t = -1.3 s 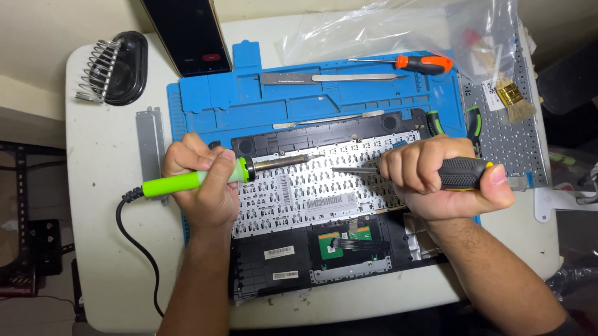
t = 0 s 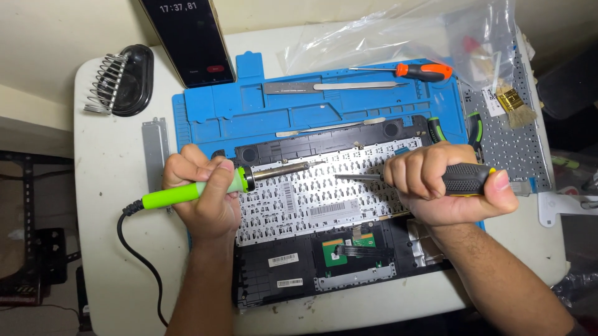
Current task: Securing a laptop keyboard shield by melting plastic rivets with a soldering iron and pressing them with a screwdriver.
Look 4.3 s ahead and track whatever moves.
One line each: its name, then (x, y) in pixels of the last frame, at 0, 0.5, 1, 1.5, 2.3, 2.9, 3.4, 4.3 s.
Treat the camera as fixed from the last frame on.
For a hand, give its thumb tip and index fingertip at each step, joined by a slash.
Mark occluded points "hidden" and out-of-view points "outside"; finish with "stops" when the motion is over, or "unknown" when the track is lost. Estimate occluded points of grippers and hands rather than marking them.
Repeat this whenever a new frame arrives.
green soldering iron: (234, 182) (233, 181) (236, 180) (235, 180) (244, 186) (264, 191) (260, 193) (264, 208)
black and yellow screwdriver: (419, 179) (418, 178) (430, 189) (424, 186) (416, 189) (422, 189) (423, 188) (428, 188)
left hand: (225, 166)/(200, 185) (225, 165)/(200, 184) (226, 162)/(200, 182) (226, 163)/(200, 181) (238, 167)/(217, 188) (270, 172)/(253, 188) (267, 173)/(250, 189) (275, 208)/(257, 209)
right hand: (499, 177)/(439, 192) (502, 174)/(440, 189) (522, 193)/(452, 203) (512, 184)/(447, 195) (486, 187)/(435, 208) (500, 184)/(442, 201) (502, 183)/(444, 201) (504, 185)/(447, 201)

